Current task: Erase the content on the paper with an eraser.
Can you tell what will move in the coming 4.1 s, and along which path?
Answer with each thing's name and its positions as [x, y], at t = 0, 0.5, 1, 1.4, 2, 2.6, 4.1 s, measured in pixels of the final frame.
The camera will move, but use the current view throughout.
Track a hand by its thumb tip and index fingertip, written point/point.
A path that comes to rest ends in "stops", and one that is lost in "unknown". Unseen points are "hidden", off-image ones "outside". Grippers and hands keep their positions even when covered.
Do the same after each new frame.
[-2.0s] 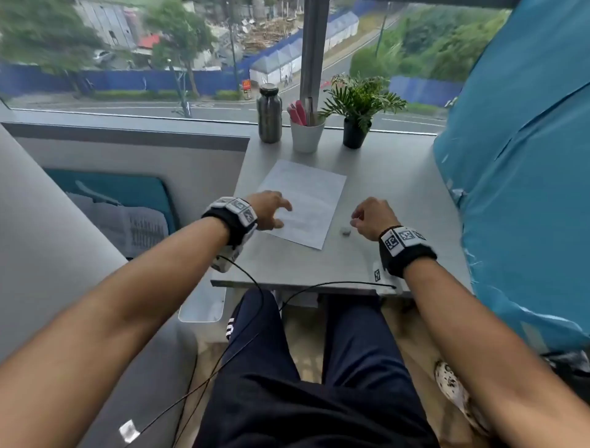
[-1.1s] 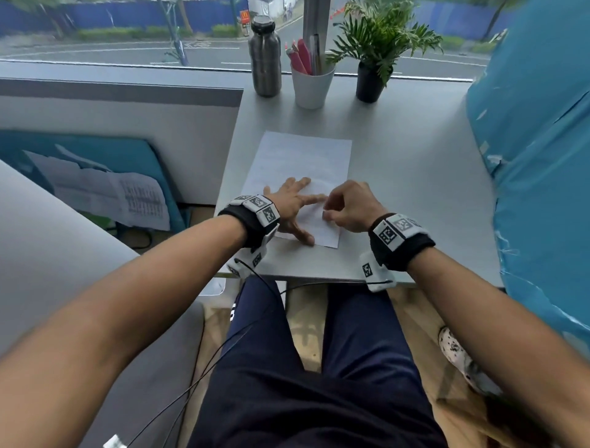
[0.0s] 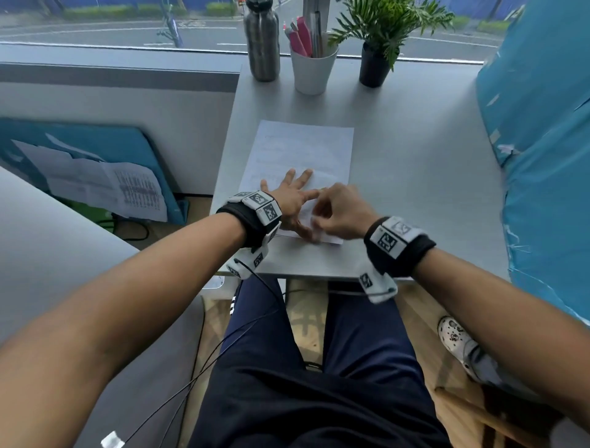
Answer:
left hand: [315, 243]/[326, 189] [318, 244]/[326, 189] [309, 242]/[318, 182] [309, 244]/[319, 180] [309, 243]/[319, 180] [310, 244]/[318, 181] [299, 239]/[315, 185]
right hand: [318, 220]/[319, 222] [320, 216]/[322, 217] [326, 198]/[329, 200] [312, 215]/[313, 217] [310, 220]/[311, 221] [309, 213]/[311, 216] [313, 208]/[313, 206]

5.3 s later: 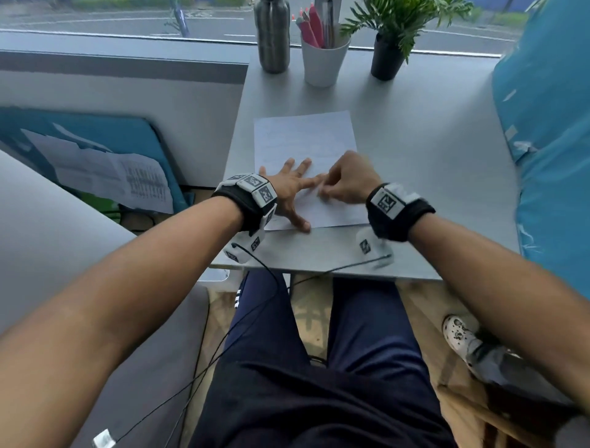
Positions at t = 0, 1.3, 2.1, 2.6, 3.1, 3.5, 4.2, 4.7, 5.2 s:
left hand: [309, 233]/[323, 174] [295, 230]/[313, 174] [295, 230]/[315, 174] [295, 234]/[313, 176] [293, 236]/[313, 176] [293, 235]/[313, 174] [295, 235]/[307, 165] stops
right hand: [323, 192]/[325, 192] [325, 178]/[327, 182] [313, 196]/[316, 194] [304, 211]/[307, 211] [310, 190]/[313, 191] [307, 207]/[310, 208] [309, 187]/[313, 187] [304, 201]/[306, 203] [296, 210]/[297, 213]

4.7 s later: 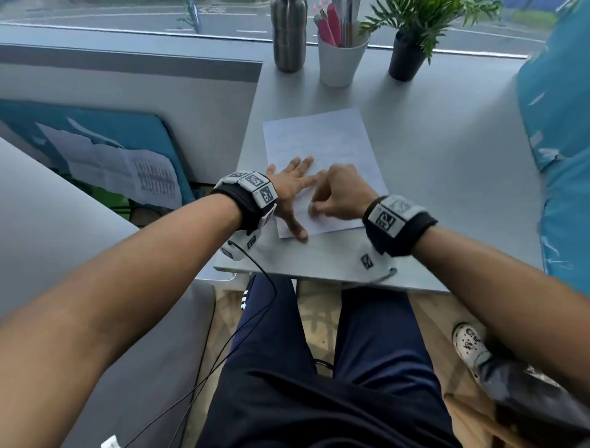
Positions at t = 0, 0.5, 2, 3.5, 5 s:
white sheet of paper: [322, 171] [323, 172] [323, 168] [327, 171] [304, 171]
left hand: [303, 241]/[323, 170] [302, 243]/[322, 170] [309, 244]/[316, 174] [306, 249]/[317, 179] [308, 230]/[321, 187]
right hand: [317, 206]/[319, 208] [308, 215]/[309, 218] [319, 202]/[321, 200] [298, 220]/[302, 222] [358, 179]/[358, 177]

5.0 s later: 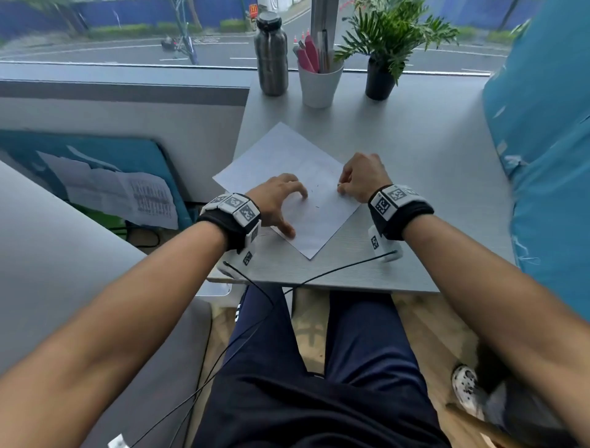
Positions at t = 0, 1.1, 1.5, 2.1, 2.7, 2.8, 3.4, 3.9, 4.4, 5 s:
left hand: [295, 239]/[306, 199] [298, 242]/[319, 190] [297, 244]/[321, 189] [298, 244]/[322, 188] [298, 247]/[320, 189] [298, 246]/[318, 186] stops
right hand: [340, 190]/[339, 188] [317, 208]/[318, 205] [317, 206]/[321, 203] [316, 217]/[318, 216] [311, 225]/[315, 223] [309, 228]/[312, 226] [310, 226]/[313, 227] [303, 236]/[306, 238] [307, 212]/[307, 211] [332, 195]/[336, 193]

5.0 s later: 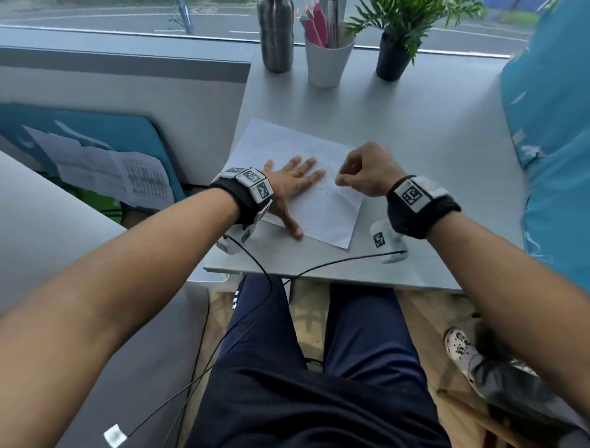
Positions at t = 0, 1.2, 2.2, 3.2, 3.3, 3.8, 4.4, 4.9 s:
white sheet of paper: [295, 181] [291, 179] [290, 179] [290, 179] [289, 180] [294, 194] stops
small white eraser: hidden [344, 192] hidden hidden [338, 168] [360, 191] [359, 191] hidden
left hand: [299, 239]/[321, 170] [323, 235]/[336, 200] [311, 230]/[310, 155] [311, 234]/[315, 158] [310, 235]/[316, 158] [328, 226]/[320, 169] [334, 207]/[335, 158] [327, 231]/[326, 156]
right hand: [338, 182]/[342, 181] [342, 194]/[344, 190] [320, 166]/[321, 167] [334, 161]/[335, 161] [341, 166]/[342, 167] [357, 191]/[359, 188] [357, 191]/[359, 185] [335, 190]/[337, 189]

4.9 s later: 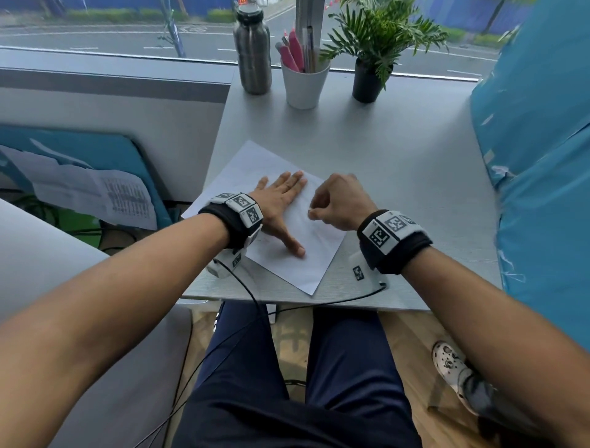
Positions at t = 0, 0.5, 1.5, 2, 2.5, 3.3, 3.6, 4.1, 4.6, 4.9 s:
white sheet of paper: [272, 214] [272, 213] [271, 213] [272, 213] [273, 211] [274, 214] [281, 214] [283, 219] [288, 223] [288, 224]
left hand: [304, 254]/[303, 177] [304, 253]/[304, 176] [304, 255]/[308, 176] [305, 255]/[309, 180] [306, 255]/[309, 179] [304, 255]/[309, 180] [296, 212]/[284, 165] [316, 229]/[317, 188] [298, 247]/[300, 181] [296, 250]/[299, 178]
right hand: [312, 212]/[313, 211] [313, 187]/[315, 187] [303, 222]/[308, 222] [311, 232]/[314, 231] [324, 220]/[327, 220] [343, 196]/[347, 196] [345, 210]/[346, 209] [346, 213]/[345, 211] [346, 211]/[344, 208] [306, 185]/[306, 182]

